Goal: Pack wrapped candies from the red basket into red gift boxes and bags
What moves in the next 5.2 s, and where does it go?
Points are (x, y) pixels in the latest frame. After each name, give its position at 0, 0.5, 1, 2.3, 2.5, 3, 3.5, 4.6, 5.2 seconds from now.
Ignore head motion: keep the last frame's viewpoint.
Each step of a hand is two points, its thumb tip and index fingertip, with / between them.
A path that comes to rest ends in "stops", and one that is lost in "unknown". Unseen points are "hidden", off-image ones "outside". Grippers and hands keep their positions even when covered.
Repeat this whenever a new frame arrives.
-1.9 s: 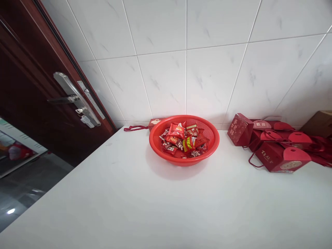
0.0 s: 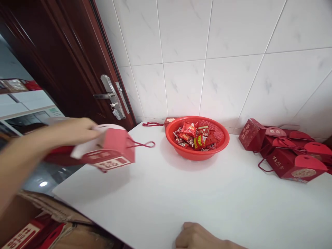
pink-red gift box with white label: hidden (160, 146) (160, 146) (200, 180) (199, 182) (190, 190) (191, 181) (188, 181) (188, 181)
right hand: outside (182, 231)/(176, 228) (178, 174)/(174, 175) (226, 179)/(223, 173) (223, 177)/(216, 170) (198, 182)/(202, 175) (203, 188)/(199, 158) (197, 138)/(195, 140) (200, 133)/(199, 133)

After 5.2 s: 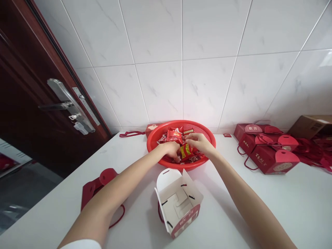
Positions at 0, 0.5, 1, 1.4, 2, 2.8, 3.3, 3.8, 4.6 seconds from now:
handful of red and yellow wrapped candies: hidden (190, 133) (198, 130) (199, 132) (193, 131) (197, 132) (194, 131) (190, 131) (188, 167)
left hand: (178, 162)/(175, 158) (189, 130)/(187, 131) (194, 148)/(190, 146) (190, 152)/(192, 142) (188, 133)/(190, 123) (185, 148)/(188, 147) (193, 132)/(193, 128) (185, 134)/(183, 126) (169, 174)/(174, 160)
right hand: (186, 140)/(185, 141) (188, 132)/(190, 133) (200, 128)/(202, 131) (198, 129)/(200, 131) (194, 131)/(198, 131) (197, 129)/(198, 129) (197, 130)/(198, 128) (196, 131)/(196, 127) (189, 169)/(186, 159)

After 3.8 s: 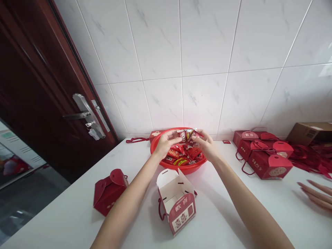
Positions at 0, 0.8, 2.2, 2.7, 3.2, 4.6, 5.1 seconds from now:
pink-red gift box with white label: (177, 203) (177, 203) (188, 201) (187, 208) (188, 205) (186, 214) (186, 216)
handful of red and yellow wrapped candies: (187, 136) (183, 164) (185, 174) (186, 205) (187, 204) (187, 204) hidden
left hand: (183, 139)/(182, 132) (168, 172)/(173, 161) (171, 182)/(185, 180) (168, 192)/(187, 178) (167, 192)/(185, 180) (183, 198)/(185, 181) (178, 195)/(181, 187)
right hand: (192, 136)/(193, 133) (183, 166)/(181, 158) (184, 174)/(182, 170) (192, 194)/(183, 200) (200, 192)/(190, 195) (191, 212)/(187, 200) (187, 214)/(184, 208)

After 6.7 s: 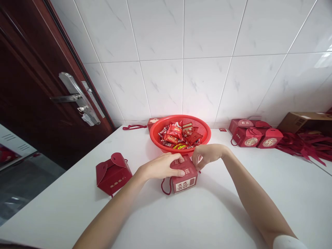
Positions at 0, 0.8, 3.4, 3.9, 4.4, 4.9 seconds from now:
pink-red gift box with white label: (184, 176) (188, 174) (274, 146) (278, 148) stops
dark red gift box with gold emblem: (113, 174) (113, 174) (113, 174) (113, 174) (113, 175) (182, 183)
left hand: (185, 173)/(183, 166) (190, 167)/(190, 154) (184, 150)/(184, 151) (176, 145)/(177, 142) (116, 153)/(113, 148) (181, 175)/(180, 175)
right hand: (196, 174)/(199, 172) (191, 152)/(192, 152) (274, 126)/(273, 127) (264, 127)/(269, 130) (232, 127)/(232, 129) (187, 168)/(183, 168)

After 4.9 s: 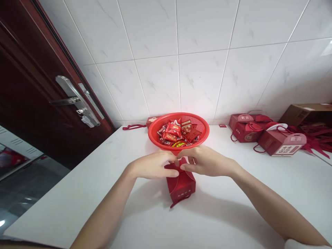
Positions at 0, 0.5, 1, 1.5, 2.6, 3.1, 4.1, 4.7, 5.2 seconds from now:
dark red gift box with gold emblem: (181, 181) (184, 178) (183, 180) (182, 182) (185, 175) stops
left hand: (179, 173)/(178, 173) (168, 174)/(171, 172) (165, 174)/(182, 179) (168, 185)/(180, 153) (175, 177)/(181, 154) (177, 175)/(173, 173) (181, 150)/(184, 148) (182, 142)/(185, 144) (189, 145)/(193, 138)
right hand: (184, 166)/(180, 166) (200, 171)/(202, 168) (202, 173)/(202, 172) (191, 193)/(192, 184) (204, 179)/(202, 172) (206, 171)/(198, 163) (186, 124)/(188, 127) (188, 125)/(190, 127) (191, 124)/(191, 125)

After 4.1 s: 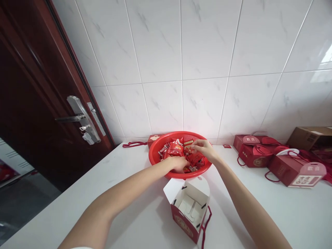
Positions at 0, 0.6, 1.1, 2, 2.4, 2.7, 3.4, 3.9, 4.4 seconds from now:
left hand: (184, 175)/(188, 171) (185, 164)/(188, 167) (193, 168)/(197, 160) (193, 150)/(191, 151) (197, 141)/(192, 144) (197, 138)/(189, 144) (187, 141)/(188, 141) (181, 144)/(181, 150) (170, 159)/(174, 158)
right hand: (190, 146)/(192, 148) (192, 147)/(194, 149) (195, 145)/(195, 147) (195, 145)/(195, 145) (190, 147)/(192, 142) (195, 146)/(194, 140) (194, 145)/(195, 141) stops

